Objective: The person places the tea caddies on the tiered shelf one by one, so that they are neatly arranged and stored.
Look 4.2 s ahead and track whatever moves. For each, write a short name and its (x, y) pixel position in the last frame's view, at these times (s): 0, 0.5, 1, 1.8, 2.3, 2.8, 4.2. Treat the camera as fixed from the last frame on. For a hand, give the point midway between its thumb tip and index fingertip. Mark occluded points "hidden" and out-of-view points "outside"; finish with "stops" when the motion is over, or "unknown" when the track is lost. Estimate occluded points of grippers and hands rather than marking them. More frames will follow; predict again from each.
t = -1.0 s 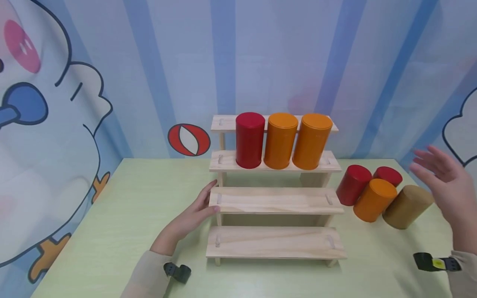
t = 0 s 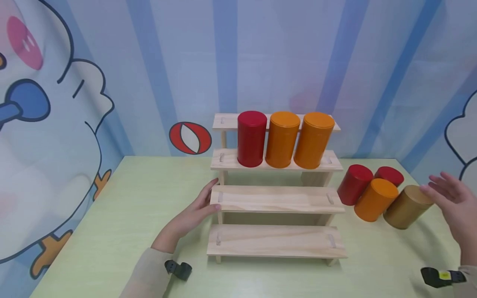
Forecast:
gold tea caddy: (408, 207) (408, 207) (408, 207) (408, 208) (408, 206) (417, 198) (422, 176)
right hand: (416, 177) (414, 183) (408, 188) (401, 191) (402, 189) (406, 182) (411, 160)

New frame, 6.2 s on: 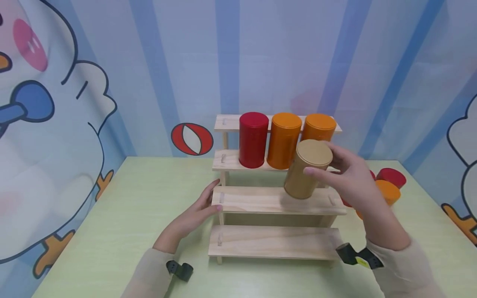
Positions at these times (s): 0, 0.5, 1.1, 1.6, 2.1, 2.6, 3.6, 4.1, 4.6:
gold tea caddy: (307, 169) (287, 174) (274, 179) (270, 182) stops
right hand: (303, 155) (282, 159) (269, 164) (266, 166) (265, 167) (265, 167) (312, 155) (344, 153) (373, 151)

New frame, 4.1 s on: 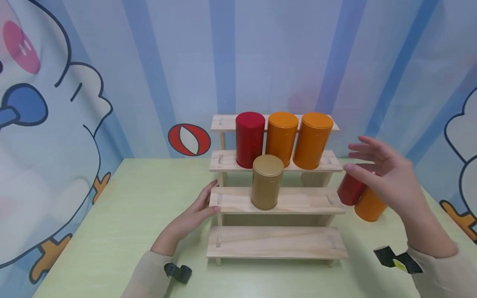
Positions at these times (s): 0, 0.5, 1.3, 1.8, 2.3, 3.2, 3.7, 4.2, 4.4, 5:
orange tea caddy: (371, 207) (371, 207) (371, 207) (371, 207) (371, 207) (375, 200) (375, 201) (379, 200) (384, 197) (388, 188)
right hand: (342, 151) (371, 149) (389, 167) (386, 177) (379, 183) (370, 186) (370, 186) (376, 184) (380, 181) (385, 172)

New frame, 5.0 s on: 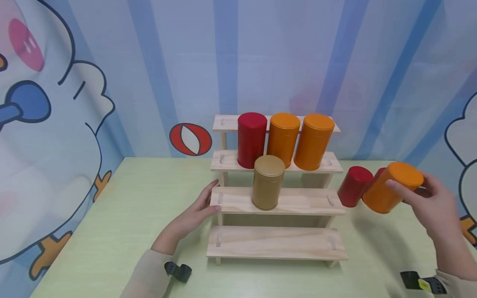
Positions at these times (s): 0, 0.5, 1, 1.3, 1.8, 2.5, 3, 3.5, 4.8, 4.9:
orange tea caddy: (392, 187) (393, 180) (381, 176) (369, 175) (343, 174) (322, 175) (309, 180) (303, 183) stops
right hand: (386, 174) (387, 167) (376, 161) (365, 160) (340, 160) (318, 162) (305, 164) (298, 167) (300, 166) (305, 163)

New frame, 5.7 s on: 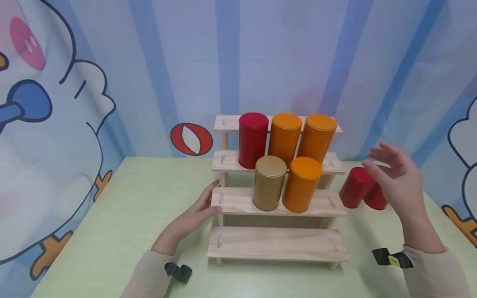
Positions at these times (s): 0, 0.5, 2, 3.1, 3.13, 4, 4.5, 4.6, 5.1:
red tea caddy: (356, 187) (356, 187) (356, 187) (356, 187) (356, 187) (368, 185) (377, 192) (378, 195) (366, 201)
right hand: (360, 151) (366, 156) (353, 169) (353, 171) (353, 170) (367, 167) (377, 171) (377, 172) (364, 180)

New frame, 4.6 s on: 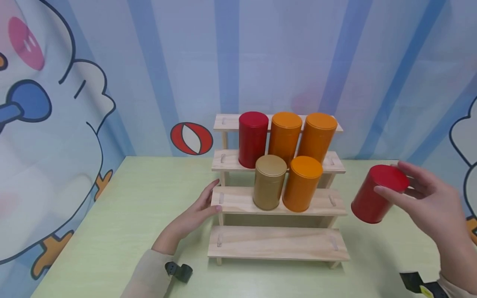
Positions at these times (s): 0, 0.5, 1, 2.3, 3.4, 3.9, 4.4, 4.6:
red tea caddy: (379, 194) (366, 200) (331, 209) (261, 226) (256, 227) stops
right hand: (377, 171) (364, 179) (329, 188) (257, 208) (252, 209) (265, 206) (318, 180) (347, 164)

